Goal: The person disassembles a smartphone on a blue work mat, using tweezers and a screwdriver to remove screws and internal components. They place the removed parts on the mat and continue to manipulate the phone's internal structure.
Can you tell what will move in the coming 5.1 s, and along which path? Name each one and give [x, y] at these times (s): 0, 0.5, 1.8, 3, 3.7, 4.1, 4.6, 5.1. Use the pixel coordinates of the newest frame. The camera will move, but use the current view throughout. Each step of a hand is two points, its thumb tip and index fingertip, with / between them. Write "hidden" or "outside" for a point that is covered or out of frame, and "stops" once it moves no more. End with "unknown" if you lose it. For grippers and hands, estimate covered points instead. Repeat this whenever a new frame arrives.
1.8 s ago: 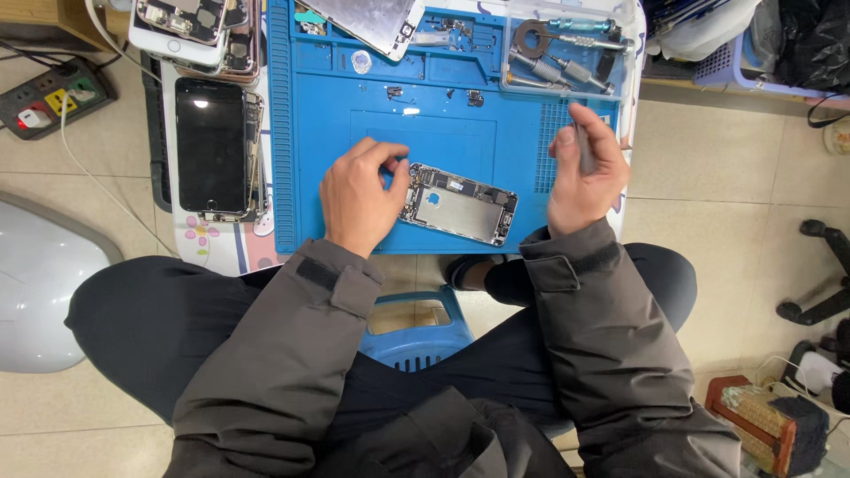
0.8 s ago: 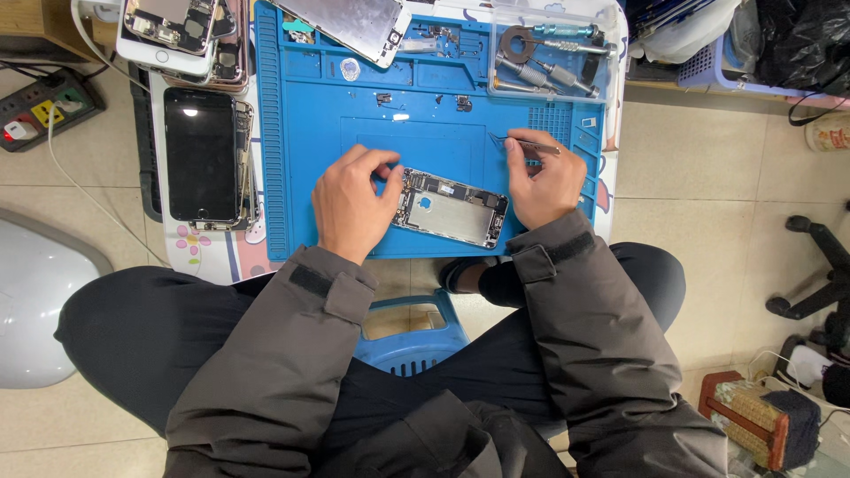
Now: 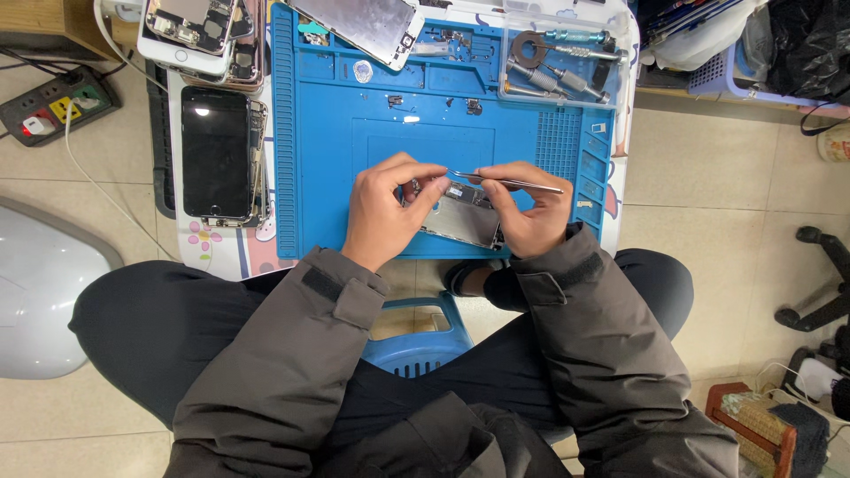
curved metal tweezers: [511, 183] [507, 197] [527, 199] [516, 211] stops
left hand: [445, 179]/[448, 173] [443, 177]/[447, 179] [448, 190]/[453, 186] stops
right hand: [479, 176]/[477, 171] [479, 185]/[470, 183] [500, 193]/[498, 191] [483, 203]/[478, 203] stops

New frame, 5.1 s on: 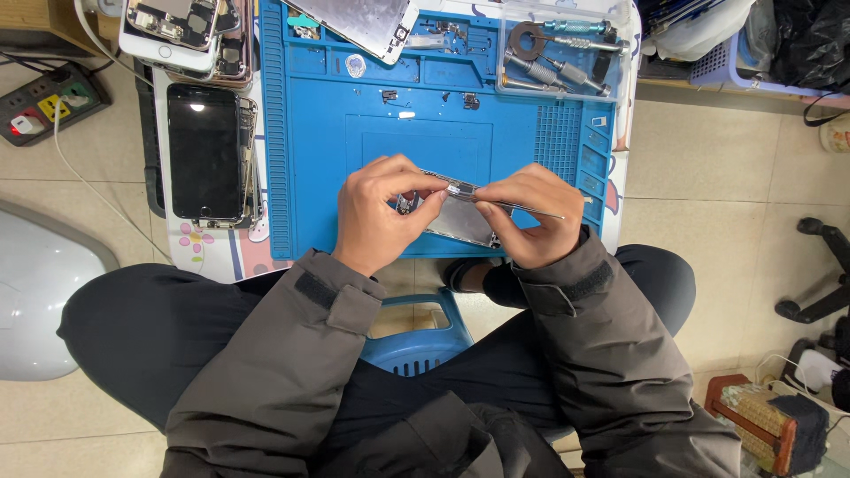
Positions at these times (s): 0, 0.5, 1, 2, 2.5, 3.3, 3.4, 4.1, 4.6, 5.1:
curved metal tweezers: [513, 206] [518, 197] [518, 197] [559, 97] [518, 64] [517, 68] [518, 69] [513, 71] [519, 114] [499, 190]
left hand: [438, 187]/[447, 188] [443, 189]/[452, 178] [444, 190]/[453, 180] [410, 167]/[414, 162] [406, 162]/[411, 158] [415, 166]/[417, 160] [416, 168]/[417, 157] [417, 168]/[418, 159] [426, 166]/[428, 149] [435, 171]/[442, 166]
right hand: [478, 198]/[472, 195] [487, 189]/[483, 185] [490, 188]/[482, 184] [535, 93]/[531, 87] [493, 71]/[490, 69] [498, 74]/[490, 72] [501, 76]/[490, 75] [489, 76]/[489, 77] [476, 111]/[469, 112] [466, 179]/[463, 181]

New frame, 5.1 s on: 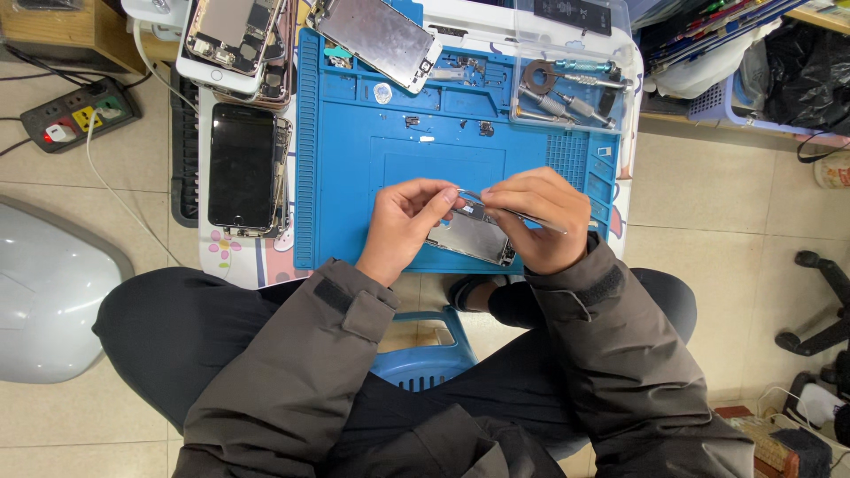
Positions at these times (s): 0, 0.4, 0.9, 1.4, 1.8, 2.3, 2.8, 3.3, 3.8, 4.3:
curved metal tweezers: [515, 212] [514, 230] [528, 207] [563, 250] [545, 257] [564, 225] [549, 218] [549, 216] [550, 216] [543, 219]
left hand: [455, 193]/[460, 189] [454, 197]/[458, 198] [467, 209]/[471, 201] [472, 216]/[475, 212] [472, 214]/[475, 212] [477, 219]/[480, 217] [483, 229]/[487, 230] [483, 228]/[486, 228] [484, 230]/[485, 230] [477, 225]/[480, 223]
right hand: [485, 201]/[482, 203] [487, 220]/[484, 218] [515, 205]/[508, 196] [519, 230]/[518, 229] [515, 236]/[509, 242] [541, 218]/[531, 219] [526, 219]/[517, 226] [527, 217]/[518, 224] [524, 219]/[516, 224] [517, 219]/[511, 218]

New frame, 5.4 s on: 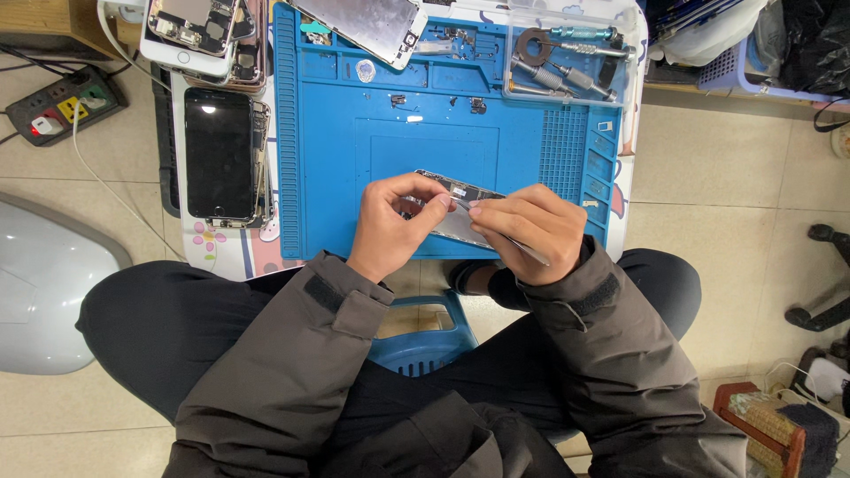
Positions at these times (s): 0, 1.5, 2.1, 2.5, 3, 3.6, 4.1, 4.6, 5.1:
curved metal tweezers: [505, 232] [470, 199] [469, 196] [470, 195] [469, 196] [470, 196] [469, 195] [531, 178] [544, 173]
left hand: [449, 200]/[453, 198] [420, 201]/[412, 176] [417, 206]/[412, 181] [417, 204]/[410, 182] [417, 204]/[411, 184] [418, 204]/[411, 184] [418, 204]/[412, 186] [427, 205]/[414, 180] [443, 230]/[420, 187]
right hand: [474, 219]/[469, 217] [449, 184]/[438, 181] [448, 184]/[439, 180] [448, 186]/[442, 181] [450, 185]/[441, 181] [451, 183]/[442, 180] [451, 184]/[439, 183] [502, 162]/[495, 154] [541, 184]/[535, 162]

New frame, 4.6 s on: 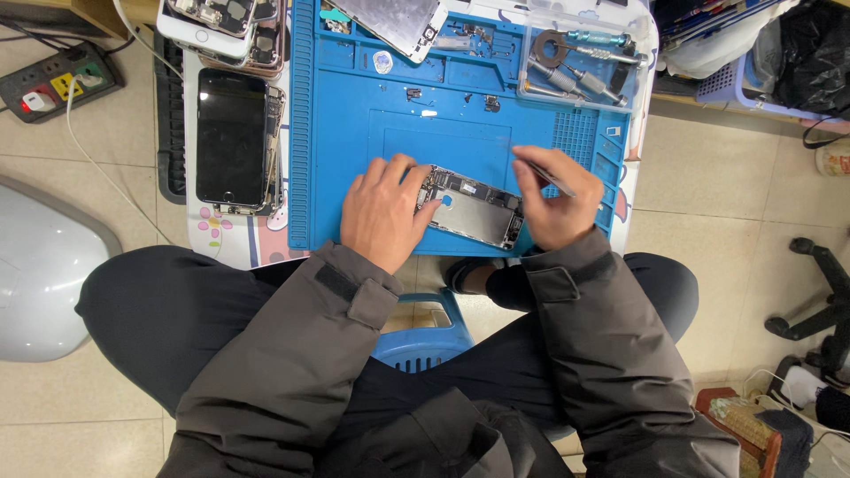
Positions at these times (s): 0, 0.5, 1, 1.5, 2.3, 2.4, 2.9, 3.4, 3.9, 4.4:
silver precision screwdriver: [594, 85] [594, 85] [599, 86] [633, 76] [487, 172] [481, 178] [471, 182] stops
left hand: [438, 199]/[426, 173] [451, 225]/[431, 181] [451, 227]/[434, 180] [448, 219]/[436, 179] stops
right hand: [518, 159]/[511, 150] [550, 184]/[545, 161] [600, 88]/[608, 78] [626, 80]/[641, 69] [470, 174]/[474, 161] [460, 177]/[461, 165] [452, 180]/[451, 169] stops

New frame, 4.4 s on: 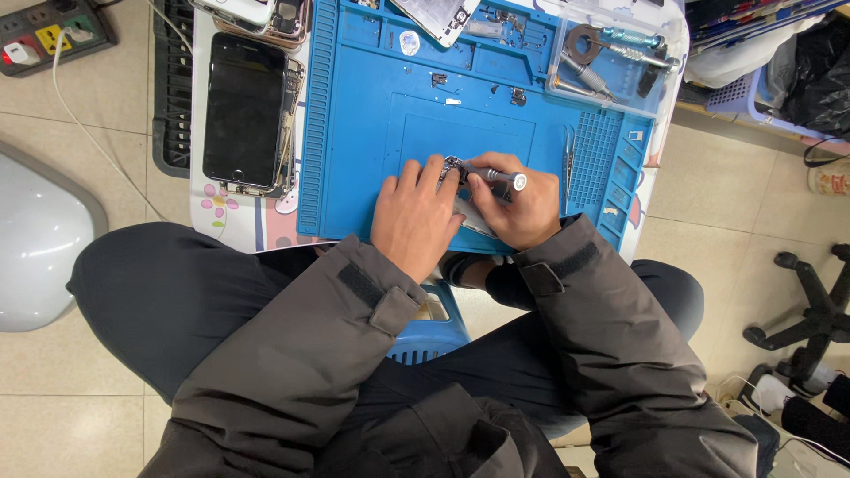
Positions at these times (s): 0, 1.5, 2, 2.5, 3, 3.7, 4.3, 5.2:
silver precision screwdriver: [493, 175] [493, 169] [494, 168] [493, 160] [487, 149] hidden hidden hidden
right hand: [473, 175]/[474, 162] [475, 170]/[475, 158] [474, 170]/[474, 158] [475, 163]/[476, 153] [467, 157]/[484, 120] [479, 139]/[463, 132] [477, 139]/[466, 137] [469, 144]/[464, 138]

